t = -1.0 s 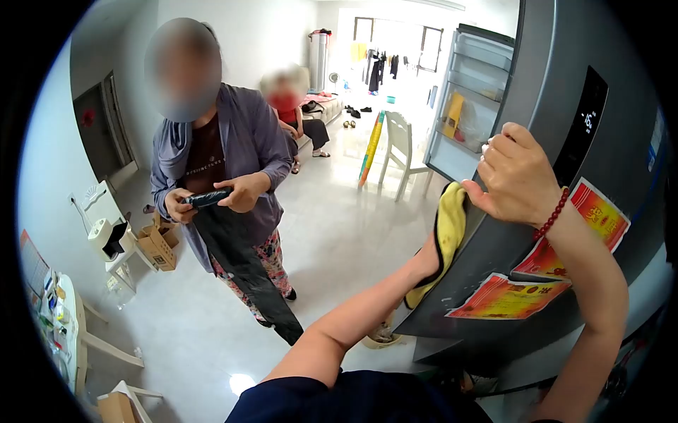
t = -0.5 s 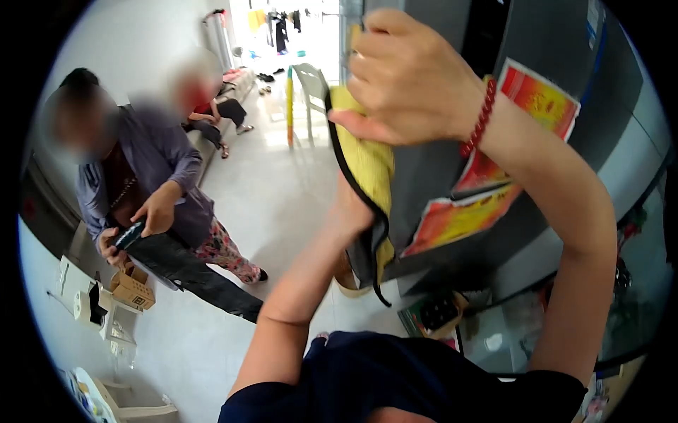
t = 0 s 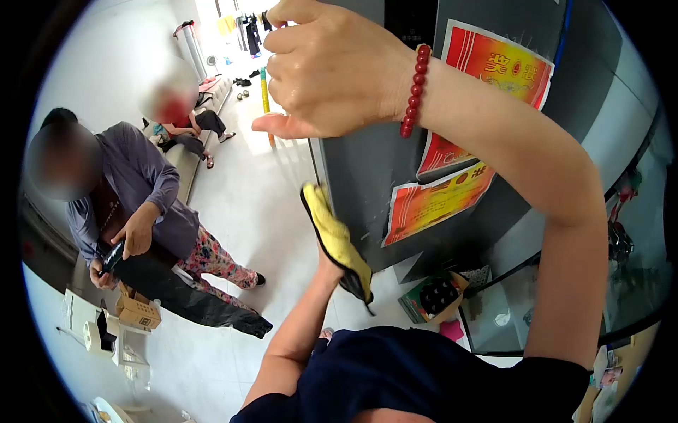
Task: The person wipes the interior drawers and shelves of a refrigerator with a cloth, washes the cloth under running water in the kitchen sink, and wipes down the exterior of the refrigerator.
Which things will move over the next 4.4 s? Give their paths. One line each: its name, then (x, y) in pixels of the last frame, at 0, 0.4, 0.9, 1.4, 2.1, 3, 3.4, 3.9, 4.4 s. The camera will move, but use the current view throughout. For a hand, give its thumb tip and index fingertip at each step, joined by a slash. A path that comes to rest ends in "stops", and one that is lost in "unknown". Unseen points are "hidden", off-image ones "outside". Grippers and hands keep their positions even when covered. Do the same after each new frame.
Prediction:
yellow and black cloth: (337, 241) (322, 181) (395, 148) (412, 99) (456, 167) (403, 186) (389, 194) (373, 201) (355, 199)
gray refrigerator door with certificates: (429, 116) (427, 98) (430, 71) (412, 39) (415, 69) (413, 102) (400, 109) (394, 101) (401, 90)
left hand: (350, 214)/(311, 179) (354, 194)/(336, 162) (303, 176)/(293, 144) (323, 137)/(318, 125) (323, 135)/(317, 123) (333, 138)/(316, 128) (336, 140)/(316, 125) (332, 146)/(312, 127) (309, 155)/(310, 133)
right hand: (269, 118)/(323, 88) (346, 251)/(306, 206) (416, 91)/(413, 86) (449, 72)/(443, 53) (479, 164)/(485, 145) (400, 179)/(404, 158) (396, 186)/(388, 180) (364, 210)/(364, 189) (321, 216)/(334, 188)

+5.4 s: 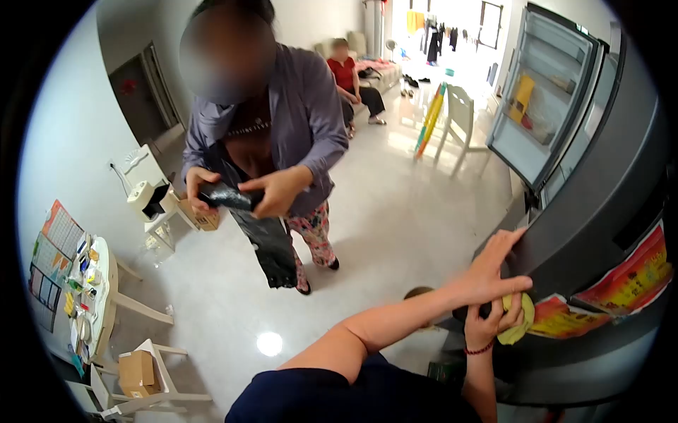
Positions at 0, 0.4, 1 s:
gray refrigerator door with certificates: (593, 243) (595, 244) (604, 252)

